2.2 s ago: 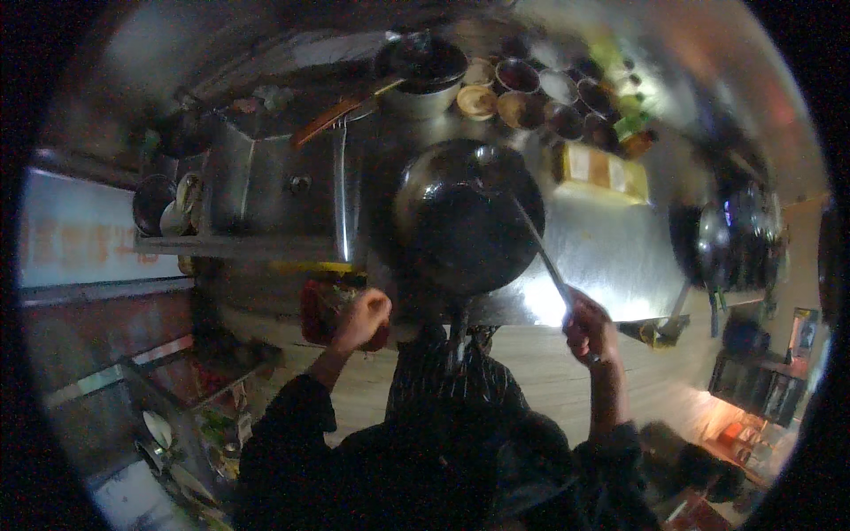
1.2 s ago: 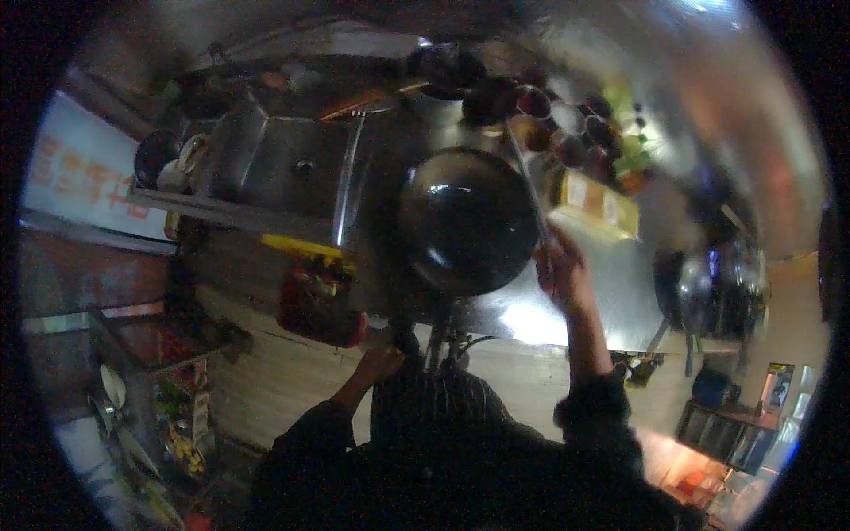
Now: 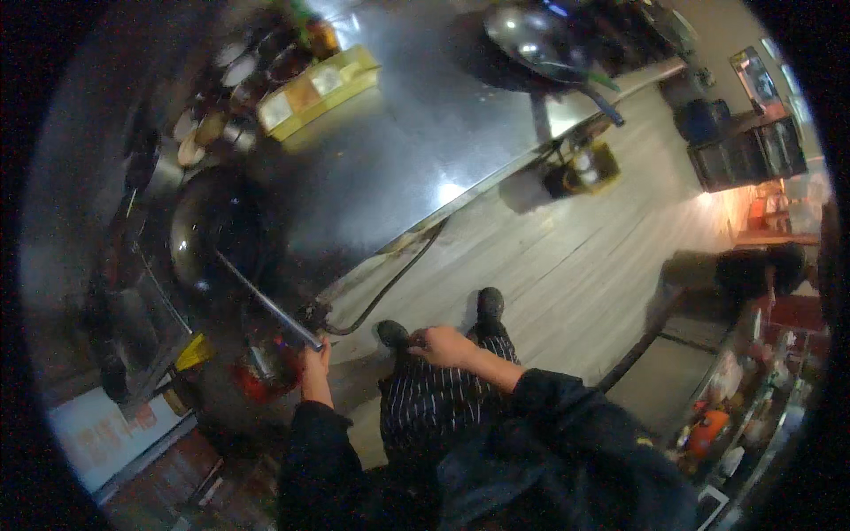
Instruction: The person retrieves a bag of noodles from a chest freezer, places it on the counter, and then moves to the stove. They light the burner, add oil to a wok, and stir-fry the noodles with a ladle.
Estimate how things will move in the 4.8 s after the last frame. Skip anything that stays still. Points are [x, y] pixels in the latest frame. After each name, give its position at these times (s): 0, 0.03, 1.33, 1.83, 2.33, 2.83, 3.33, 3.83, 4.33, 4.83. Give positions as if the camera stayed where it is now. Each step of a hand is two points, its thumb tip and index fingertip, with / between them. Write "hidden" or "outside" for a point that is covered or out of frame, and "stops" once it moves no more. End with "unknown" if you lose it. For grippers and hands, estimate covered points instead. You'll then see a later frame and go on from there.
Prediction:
long-handled metal ladle: [236, 272] [236, 274] hidden hidden [220, 268] [248, 253] [233, 273] [243, 285] [249, 278] [256, 275]
egg: hidden hidden hidden hidden [531, 229] [472, 304] [351, 350] [231, 233] [215, 245] [161, 246]
left hand: [305, 335]/[311, 334] [310, 337]/[316, 336] [441, 297]/[445, 299] [424, 298]/[429, 298] [439, 323]/[447, 315] [277, 323]/[297, 310] [263, 398]/[270, 399] [275, 417]/[284, 408] [291, 398]/[297, 392] [307, 389]/[302, 376]
right hand: [408, 346]/[414, 337] [418, 347]/[423, 338] [485, 154]/[482, 150] [461, 150]/[459, 144] [523, 223]/[527, 224] [463, 304]/[459, 301] [351, 352]/[350, 345] [229, 234]/[227, 223] [212, 249]/[214, 241] [154, 251]/[159, 234]

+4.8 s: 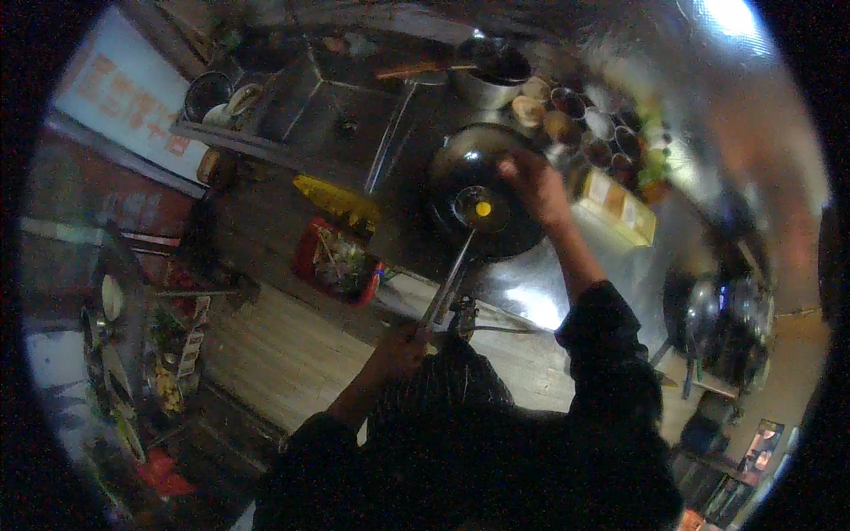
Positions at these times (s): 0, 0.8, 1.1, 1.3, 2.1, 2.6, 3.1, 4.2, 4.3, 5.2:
long-handled metal ladle: [469, 239] [457, 283] [464, 236] [462, 228] [467, 217] [474, 221] [477, 224] [465, 220] [462, 220] [446, 206]
egg: [510, 167] [418, 240] hidden hidden hidden hidden hidden hidden hidden hidden
small seasoning spoon: hidden hidden hidden hidden [616, 184] [536, 169] [488, 210] stops
left hand: [426, 349]/[429, 336] [434, 346]/[437, 332] [418, 338]/[424, 323] [419, 323]/[425, 311] [450, 318]/[449, 314] [440, 320]/[440, 319] [446, 322]/[439, 325] [448, 310]/[445, 305] [448, 312]/[445, 304] [424, 311]/[416, 294]
right hand: [508, 164]/[513, 156] [416, 249]/[414, 226] [513, 275]/[513, 266] [573, 265]/[568, 266] [620, 198]/[619, 205] [547, 226]/[545, 224] [496, 240]/[494, 236] [493, 231]/[493, 232] [491, 231]/[491, 232] [477, 221]/[483, 220]

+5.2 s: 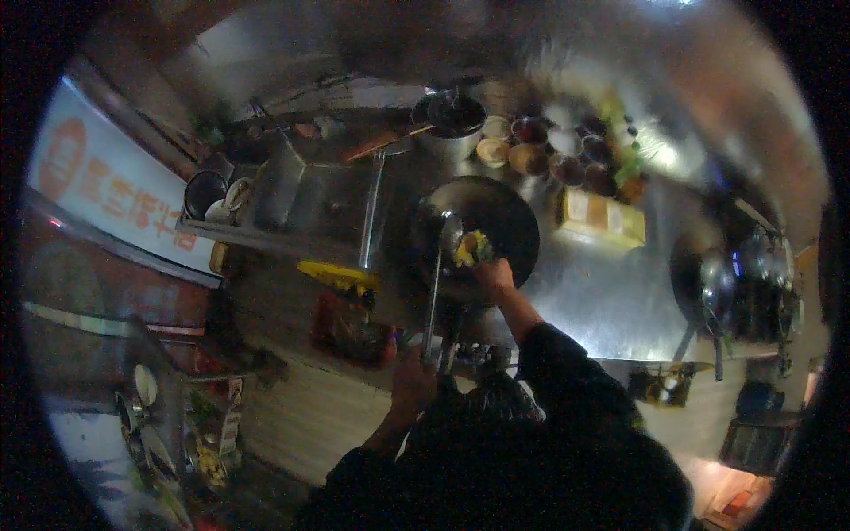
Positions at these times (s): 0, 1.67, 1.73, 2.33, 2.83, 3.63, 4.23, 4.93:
long-handled metal ladle: [438, 263] [451, 258] [454, 258] [508, 273] [493, 278] [491, 288] [496, 277] [501, 276]
small seasoning spoon: [474, 252] [606, 207] hidden hidden hidden hidden hidden hidden
left hand: [433, 365]/[423, 351] [438, 362]/[421, 346] [445, 359]/[427, 341] [444, 353]/[431, 338] [466, 346]/[462, 349] [466, 348]/[463, 350] [462, 352]/[461, 352] [456, 355]/[451, 355]
right hand: [471, 269]/[476, 267] [614, 198]/[600, 207] [595, 213]/[583, 223] [559, 351]/[556, 328] [530, 351]/[530, 326] [534, 334]/[524, 310] [532, 321]/[521, 302] [533, 330]/[525, 312]

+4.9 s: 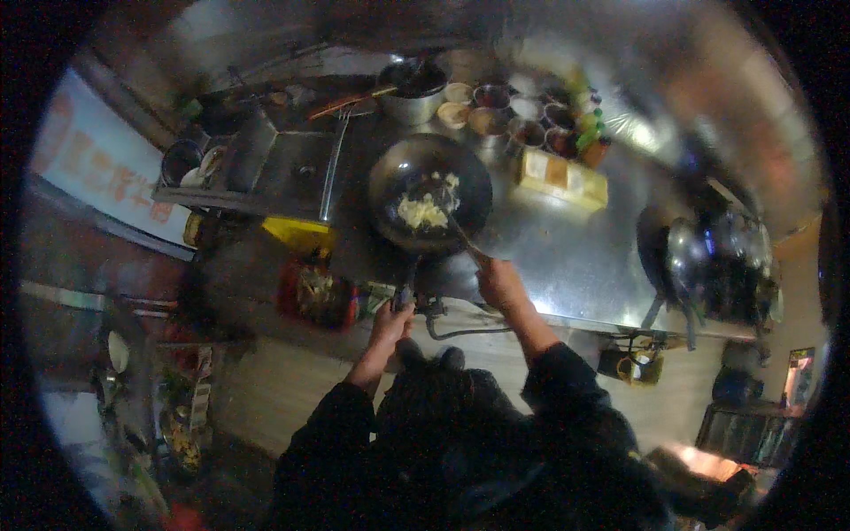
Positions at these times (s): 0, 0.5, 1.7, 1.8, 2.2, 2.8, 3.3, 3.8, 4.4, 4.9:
long-handled metal ladle: [453, 223] [448, 238] hidden hidden hidden hidden hidden hidden [442, 272] [442, 272]
pinch of chopped scallions: hidden hidden hidden hidden hidden hidden outside outside [487, 462] [444, 219]
left hand: [410, 307]/[407, 309] [386, 344]/[387, 345] [465, 481]/[460, 479] [477, 498]/[472, 495] outside outside outside outside [335, 451]/[335, 448] [326, 442]/[326, 434]
right hand: [486, 278]/[478, 260] [488, 286]/[478, 264] [441, 530]/[442, 525] outside outside outside outside outside [489, 455]/[485, 459] [435, 227]/[438, 214]

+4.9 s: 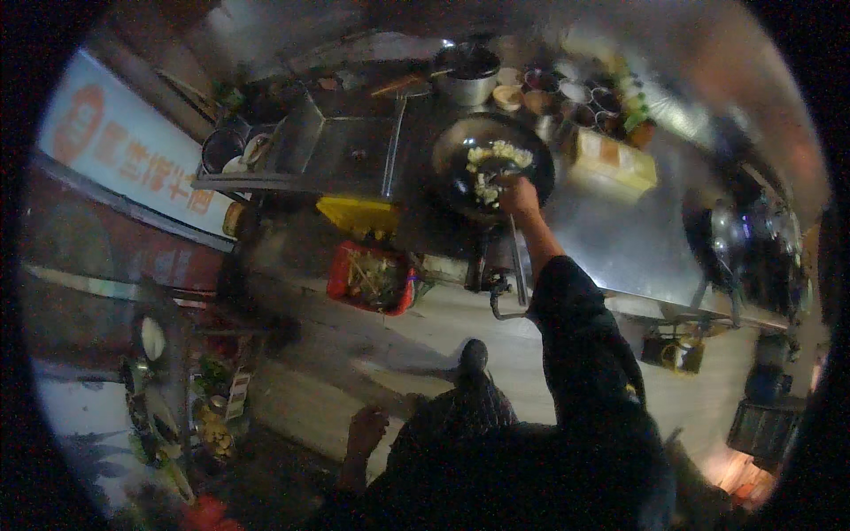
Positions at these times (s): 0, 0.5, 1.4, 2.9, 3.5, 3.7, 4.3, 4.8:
clear plastic noodle bag: outside outside outside outside [490, 288] [493, 206] [488, 138] [442, 141]
noodles with bean sprouts: outside outside outside outside [480, 299] [489, 214] [490, 142] [484, 143]
left hand: [382, 417]/[381, 409] [395, 382]/[397, 380] outside outside [431, 290]/[434, 280] [435, 205]/[435, 200] [447, 113]/[438, 122] [428, 138]/[420, 130]
right hand: [498, 194]/[500, 182] [580, 288]/[577, 277] outside outside [544, 326]/[538, 323] [554, 206]/[551, 220] [529, 127]/[533, 140] [496, 122]/[486, 126]

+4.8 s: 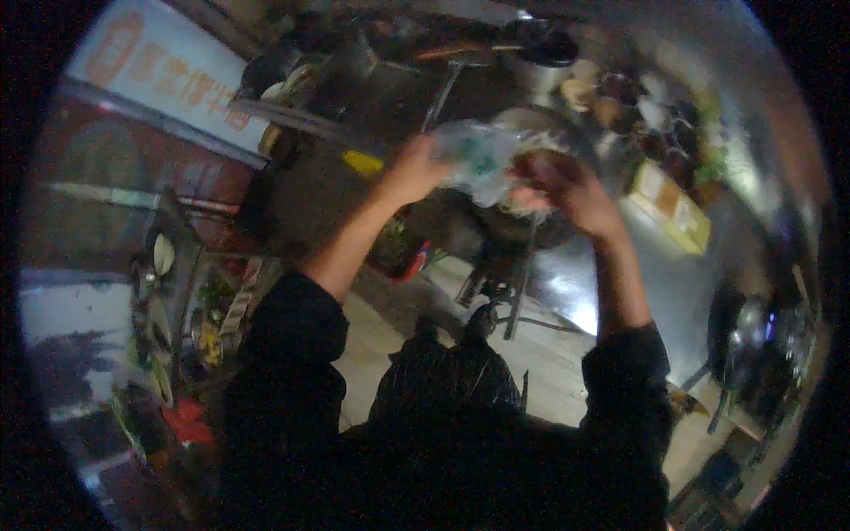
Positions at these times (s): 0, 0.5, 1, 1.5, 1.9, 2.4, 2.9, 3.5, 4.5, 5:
long-handled metal ladle: [530, 246] [538, 214] [542, 230] [549, 239] [522, 267] [526, 292] [527, 278] [552, 287] [541, 286] [511, 300]
black wok: [531, 146] [531, 146] [518, 189] [523, 222] [517, 225] [520, 232] [515, 242] [515, 252] [520, 223] [501, 261]
clear plastic noodle bag: [478, 159] [388, 238] [382, 249] stops
noodles with bean sprouts: [529, 166] [529, 166] [529, 166] [533, 187] [512, 208] [514, 218] [511, 219] [532, 197] [517, 217] [489, 250]
left hand: [453, 167]/[449, 148] [374, 248]/[374, 237] [496, 282]/[492, 286] [467, 317]/[464, 318] [472, 309]/[463, 316] [474, 304]/[465, 310] [465, 314]/[451, 324] [457, 331]/[449, 337] [471, 296]/[463, 306] [467, 328]/[455, 337]
right hand: [543, 177]/[532, 171] [532, 302]/[545, 271] [555, 318]/[564, 285] [560, 348]/[571, 315] [556, 372]/[560, 338] [554, 380]/[560, 349] [545, 375]/[551, 347] [556, 376]/[569, 347] [545, 377]/[555, 352] [550, 421]/[557, 389]

